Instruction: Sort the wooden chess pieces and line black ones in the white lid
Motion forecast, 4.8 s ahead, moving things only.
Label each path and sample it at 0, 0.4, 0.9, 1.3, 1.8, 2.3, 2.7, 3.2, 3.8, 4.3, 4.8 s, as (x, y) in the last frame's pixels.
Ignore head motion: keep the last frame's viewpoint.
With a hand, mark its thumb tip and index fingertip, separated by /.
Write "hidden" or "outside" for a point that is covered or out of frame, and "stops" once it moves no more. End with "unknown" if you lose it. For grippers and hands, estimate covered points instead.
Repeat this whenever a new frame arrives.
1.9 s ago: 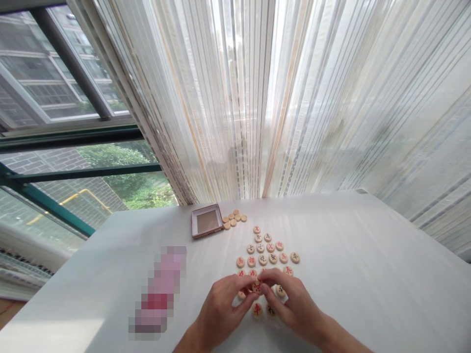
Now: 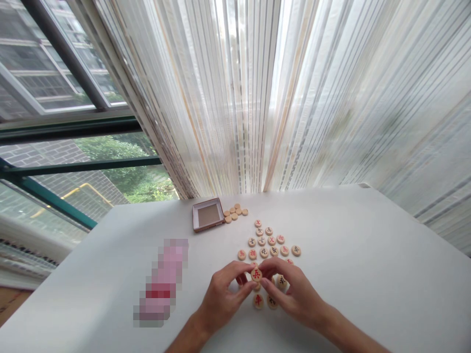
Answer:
wooden chess piece with red character: (256, 275) (257, 275) (256, 274) (254, 271) (256, 274) (257, 276) (257, 276) (259, 279) (259, 287) (260, 280) (256, 276)
left hand: (256, 284)/(257, 270) (255, 284)/(258, 267) (254, 282)/(257, 266) (253, 280)/(255, 263) (256, 285)/(258, 266) (257, 287)/(259, 268) (257, 285)/(257, 270) (258, 288)/(260, 272) (262, 294)/(266, 282) (258, 287)/(260, 273) (252, 277)/(257, 269)
right hand: (263, 280)/(259, 275) (261, 282)/(256, 272) (263, 280)/(257, 271) (268, 272)/(260, 262) (261, 281)/(256, 273) (261, 280)/(258, 276) (262, 280)/(257, 274) (264, 281)/(260, 279) (261, 283)/(268, 287) (266, 277)/(260, 279) (262, 283)/(255, 274)

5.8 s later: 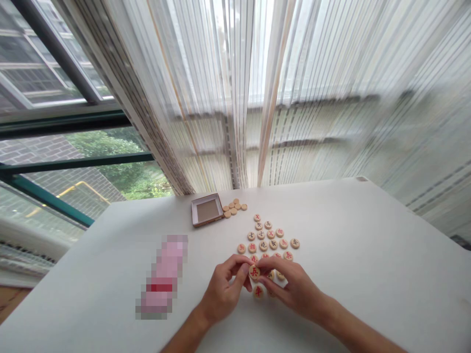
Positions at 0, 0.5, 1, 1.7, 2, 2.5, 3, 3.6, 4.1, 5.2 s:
left hand: (248, 266)/(253, 267) (254, 274)/(255, 260) (257, 280)/(259, 264) (260, 286)/(263, 270) (257, 281)/(259, 265) (254, 274)/(256, 264) (258, 278)/(253, 273) (252, 273)/(256, 265) (258, 281)/(257, 265) (256, 288)/(258, 271)
right hand: (260, 279)/(256, 271) (266, 270)/(256, 264) (263, 273)/(259, 272) (262, 271)/(264, 276) (265, 272)/(260, 269) (262, 275)/(257, 269) (259, 284)/(257, 281) (259, 279)/(257, 270) (265, 274)/(259, 270) (264, 272)/(262, 276)

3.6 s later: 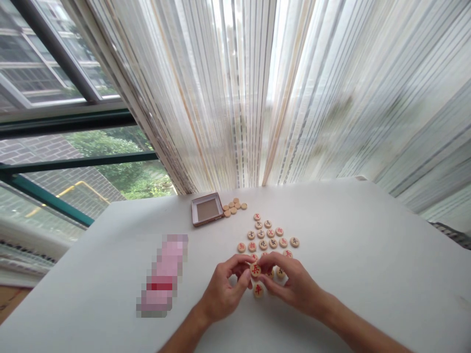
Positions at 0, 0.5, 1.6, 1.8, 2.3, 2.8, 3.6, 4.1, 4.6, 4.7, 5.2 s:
wooden chess piece with red character: (255, 271) (255, 270) (257, 276) (240, 256) (227, 247) (228, 255) (236, 232) (240, 236) stops
left hand: (252, 271)/(255, 263) (258, 278)/(257, 263) (256, 286)/(257, 269) (241, 262)/(240, 250) (227, 252)/(230, 245) (230, 259)/(232, 255) (236, 231)/(238, 229) (230, 243)/(243, 236) (228, 244)/(241, 234) (228, 244)/(241, 235) (227, 242)/(239, 230)
right hand: (259, 277)/(257, 268) (265, 272)/(259, 268) (263, 269)/(262, 273) (273, 255)/(268, 254) (298, 218)/(297, 217) stops

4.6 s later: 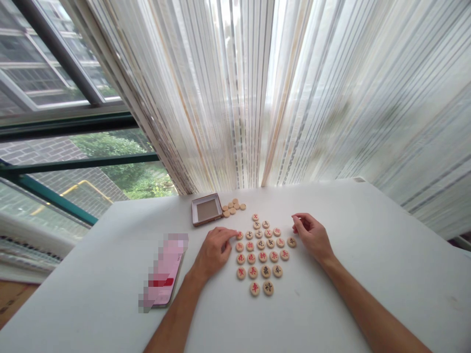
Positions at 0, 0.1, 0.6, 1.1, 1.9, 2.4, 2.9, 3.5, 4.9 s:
wooden chess piece with black character: (235, 201) (235, 201) (235, 201) (235, 201) (234, 199) (233, 198) (234, 197) (272, 238) (260, 256)
left hand: (227, 244)/(240, 234) (227, 244)/(240, 235) (226, 242)/(238, 231) (223, 235)/(232, 228) (237, 195)/(237, 190) (236, 199)/(236, 194) (239, 194)/(238, 189) (270, 235)/(274, 232) (259, 264)/(261, 249)
right hand: (294, 217)/(293, 218) (293, 217)/(293, 219) (293, 218)/(292, 219) (292, 218)/(292, 219) (292, 218)/(290, 220) (291, 218)/(288, 221) (290, 219)/(288, 221) (281, 243)/(278, 234) (266, 263)/(264, 257)

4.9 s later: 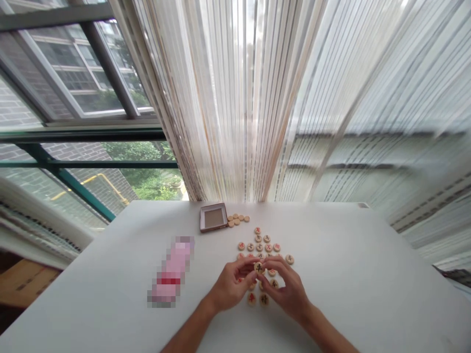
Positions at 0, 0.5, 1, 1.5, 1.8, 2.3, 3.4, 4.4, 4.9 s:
wooden chess piece with black character: (259, 268) (260, 270) (260, 281) (252, 264) (253, 267) (254, 274) (257, 272) (261, 279) (260, 273)
left hand: (258, 275)/(261, 261) (259, 276)/(262, 266) (265, 292)/(266, 278) (254, 273)/(252, 260) (255, 275)/(251, 261) (257, 283)/(253, 272) (256, 278)/(255, 268) (263, 291)/(264, 276) (260, 283)/(260, 270)
right hand: (264, 275)/(263, 269) (268, 275)/(263, 269) (262, 277)/(268, 281) (276, 261)/(272, 255) (270, 271)/(265, 264) (261, 283)/(253, 274) (261, 279)/(254, 266) (262, 277)/(267, 280) (266, 270)/(264, 272)

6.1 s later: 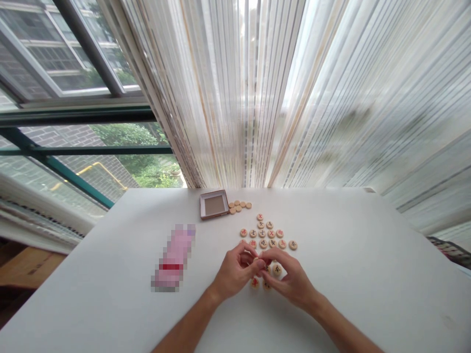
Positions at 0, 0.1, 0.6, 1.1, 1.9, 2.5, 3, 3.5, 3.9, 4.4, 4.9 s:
wooden chess piece with black character: (260, 261) (261, 261) (262, 257) (261, 256) (263, 261) (264, 261) (250, 246) (243, 237) (229, 232) (234, 225) (250, 223)
left hand: (263, 262)/(256, 258) (263, 261)/(257, 260) (259, 257)/(260, 254) (260, 259)/(262, 252) (263, 269)/(266, 257) (264, 270)/(267, 256) (253, 254)/(250, 243) (245, 244)/(241, 236) (231, 234)/(232, 227) (235, 228)/(236, 226) (253, 224)/(254, 224)
right hand: (262, 268)/(260, 263) (261, 269)/(260, 263) (265, 264)/(262, 255) (267, 261)/(262, 251) (264, 263)/(265, 260) (267, 258)/(266, 261) (278, 247)/(274, 242) (299, 224)/(297, 224) stops

